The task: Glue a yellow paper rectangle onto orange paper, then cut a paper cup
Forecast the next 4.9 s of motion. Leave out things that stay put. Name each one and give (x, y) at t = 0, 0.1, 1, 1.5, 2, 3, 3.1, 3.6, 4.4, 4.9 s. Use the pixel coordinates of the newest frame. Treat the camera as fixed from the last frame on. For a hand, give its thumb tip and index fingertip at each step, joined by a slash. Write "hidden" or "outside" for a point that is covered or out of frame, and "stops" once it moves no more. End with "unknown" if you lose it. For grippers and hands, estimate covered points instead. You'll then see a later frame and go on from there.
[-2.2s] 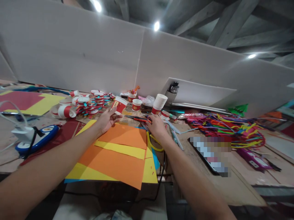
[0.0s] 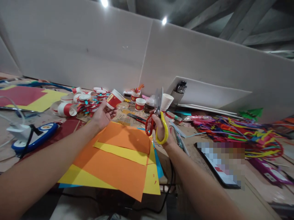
red and white paper cup: (114, 100) (114, 99) (117, 99) (119, 98) (121, 98) (125, 100) stops
scissors with yellow and red handles: (158, 116) (159, 116) (142, 128) (144, 125) (142, 126) (140, 127) stops
left hand: (106, 98)/(114, 103) (108, 99)/(112, 103) (115, 105)/(113, 105) (115, 104)/(113, 103) (119, 105)/(115, 99) (123, 108)/(120, 102) stops
right hand: (153, 115)/(152, 115) (155, 114)/(153, 114) (138, 129)/(136, 124) (138, 127)/(139, 127) (136, 129)/(139, 130) (133, 130)/(135, 129) (134, 130)/(135, 129) (135, 130)/(136, 132) stops

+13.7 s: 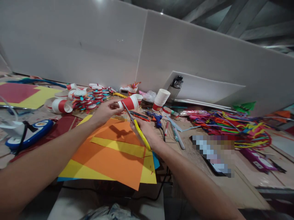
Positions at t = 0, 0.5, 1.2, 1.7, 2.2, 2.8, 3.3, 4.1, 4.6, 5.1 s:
left hand: (125, 109)/(125, 101) (123, 105)/(125, 104) (124, 105)/(124, 102) (124, 106)/(125, 102) (126, 109)/(126, 102) (123, 104)/(124, 106) (124, 107)/(126, 105) (124, 105)/(123, 104) (126, 107)/(125, 103) (124, 103)/(124, 105)

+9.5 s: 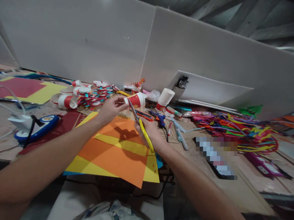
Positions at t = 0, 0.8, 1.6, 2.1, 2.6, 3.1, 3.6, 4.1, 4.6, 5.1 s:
red and white paper cup: (135, 101) (136, 100) (137, 100) (137, 101) (136, 99) (152, 115) (168, 131) stops
white paper cup base: hidden hidden hidden hidden hidden (128, 104) (123, 102) (128, 104) stops
scissors with yellow and red handles: (139, 121) (139, 120) (140, 120) (141, 120) (140, 121) (143, 118) (147, 115) (147, 115) (143, 116) (141, 116)
left hand: (130, 105)/(129, 100) (130, 104)/(128, 99) (131, 106)/(129, 99) (130, 106)/(128, 98) (131, 105)/(129, 98) (132, 108)/(131, 100) (121, 95)/(129, 98) (127, 107)/(130, 98) stops
right hand: (137, 126)/(137, 128) (136, 123)/(137, 126) (137, 124)/(137, 127) (137, 124)/(137, 127) (137, 124)/(137, 127) (138, 121)/(139, 123) (140, 118)/(141, 119) (142, 118)/(141, 111) (140, 119)/(140, 113) (140, 121)/(140, 112)

